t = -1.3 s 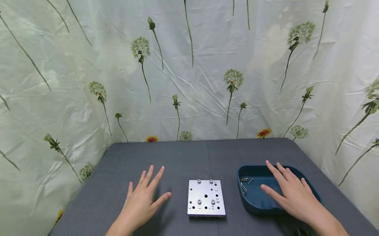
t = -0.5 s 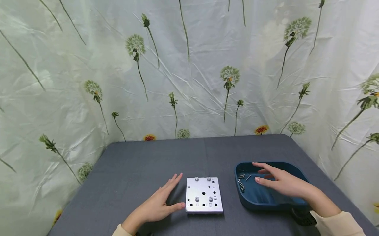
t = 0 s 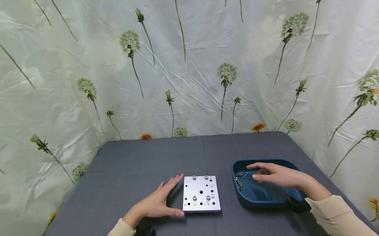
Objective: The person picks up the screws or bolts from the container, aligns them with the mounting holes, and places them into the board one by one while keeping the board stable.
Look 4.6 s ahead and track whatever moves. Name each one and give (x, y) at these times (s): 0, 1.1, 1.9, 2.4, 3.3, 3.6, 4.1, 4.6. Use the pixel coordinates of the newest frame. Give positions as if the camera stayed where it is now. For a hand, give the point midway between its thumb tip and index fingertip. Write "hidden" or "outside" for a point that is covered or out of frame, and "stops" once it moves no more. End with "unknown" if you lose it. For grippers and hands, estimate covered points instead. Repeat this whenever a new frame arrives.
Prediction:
thin silver screw: (245, 175) (245, 175) (248, 180) (249, 182) (251, 180) (251, 179) (254, 177) (251, 173)
right hand: (250, 174) (247, 176) (250, 182) (253, 184) (257, 184) (257, 183) (259, 178) (255, 173)

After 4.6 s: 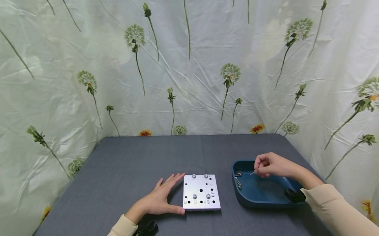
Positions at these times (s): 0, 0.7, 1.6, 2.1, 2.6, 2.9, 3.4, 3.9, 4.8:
thin silver screw: (253, 173) (240, 173) (227, 174) (221, 175) (216, 177) (213, 179) (209, 181) (207, 182) (206, 183)
right hand: (255, 173) (243, 172) (228, 174) (222, 175) (217, 177) (214, 178) (210, 181) (207, 182) (205, 185)

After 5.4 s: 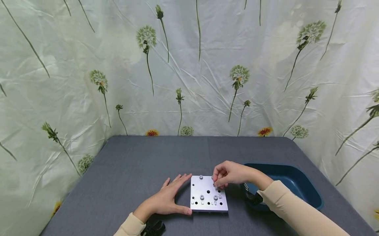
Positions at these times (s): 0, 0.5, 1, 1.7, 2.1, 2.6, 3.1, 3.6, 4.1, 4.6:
right hand: (214, 186) (218, 184) (224, 179) (234, 177) (239, 175) (244, 174) (249, 176) (249, 180) stops

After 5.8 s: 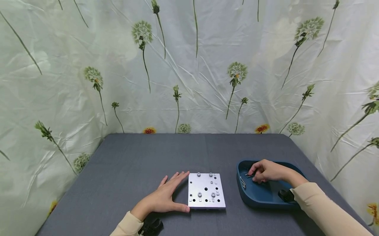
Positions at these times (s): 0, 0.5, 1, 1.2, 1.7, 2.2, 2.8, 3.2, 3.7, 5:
small silver screw: (250, 176) (251, 178) (254, 181) (254, 180) (253, 180) (250, 176) (241, 174) (235, 173) (228, 172) (208, 175)
right hand: (251, 179) (253, 182) (257, 184) (257, 183) (256, 184) (253, 179) (244, 175) (237, 174) (229, 173) (208, 176)

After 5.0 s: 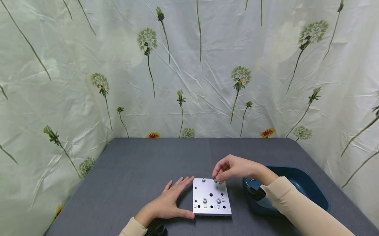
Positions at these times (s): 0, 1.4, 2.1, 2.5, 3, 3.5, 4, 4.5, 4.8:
small silver screw: (214, 179) (201, 183) (198, 184) stops
right hand: (214, 180) (201, 183) (198, 185) (195, 186) stops

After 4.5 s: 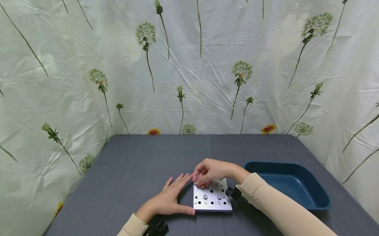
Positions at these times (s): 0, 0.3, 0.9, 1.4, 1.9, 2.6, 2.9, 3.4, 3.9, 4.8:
right hand: (194, 185) (196, 184) (210, 175) (231, 169) (245, 169) (253, 175) (255, 178) (258, 181) (258, 184) (258, 184)

